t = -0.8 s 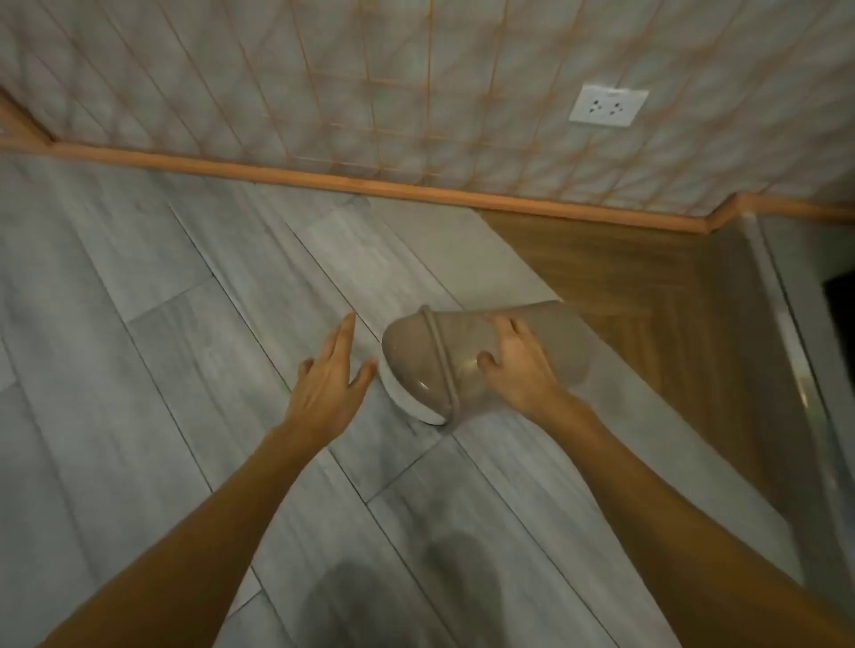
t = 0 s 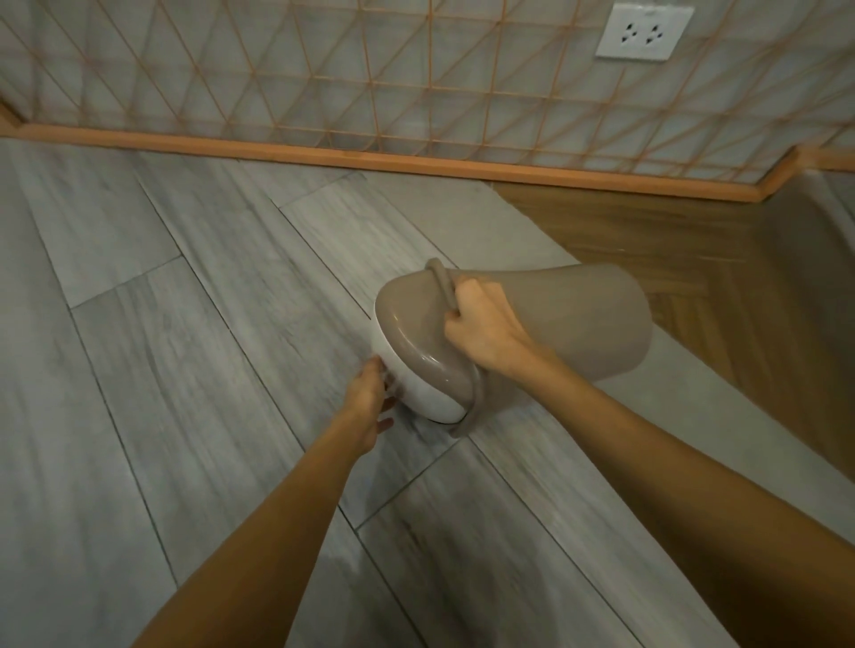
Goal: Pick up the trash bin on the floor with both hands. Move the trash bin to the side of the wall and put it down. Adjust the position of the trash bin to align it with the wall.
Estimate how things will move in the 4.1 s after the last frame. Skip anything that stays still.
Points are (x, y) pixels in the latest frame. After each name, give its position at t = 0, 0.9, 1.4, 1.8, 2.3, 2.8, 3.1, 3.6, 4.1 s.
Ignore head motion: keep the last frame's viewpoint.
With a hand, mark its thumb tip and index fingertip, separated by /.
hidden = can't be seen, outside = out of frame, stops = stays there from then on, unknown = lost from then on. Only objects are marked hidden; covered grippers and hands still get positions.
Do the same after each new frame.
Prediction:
taupe trash bin with white swing lid: (505, 339) (490, 250) (497, 270) (501, 269) (511, 268) (525, 198) (516, 157) (501, 130) (505, 121)
left hand: (378, 356)/(391, 368) (396, 197)/(415, 268) (445, 193)/(440, 256) (479, 217)/(413, 262) (527, 337)/(427, 216) (538, 229)/(455, 123) (525, 166)/(459, 85) (461, 138)/(440, 108) (474, 165)/(448, 97)
right hand: (461, 311)/(458, 296) (596, 221)/(582, 197) (604, 263)/(579, 239) (608, 264)/(586, 249) (545, 353)/(619, 230) (545, 246)/(608, 136) (534, 184)/(585, 82) (527, 137)/(574, 55) (542, 133)/(569, 62)

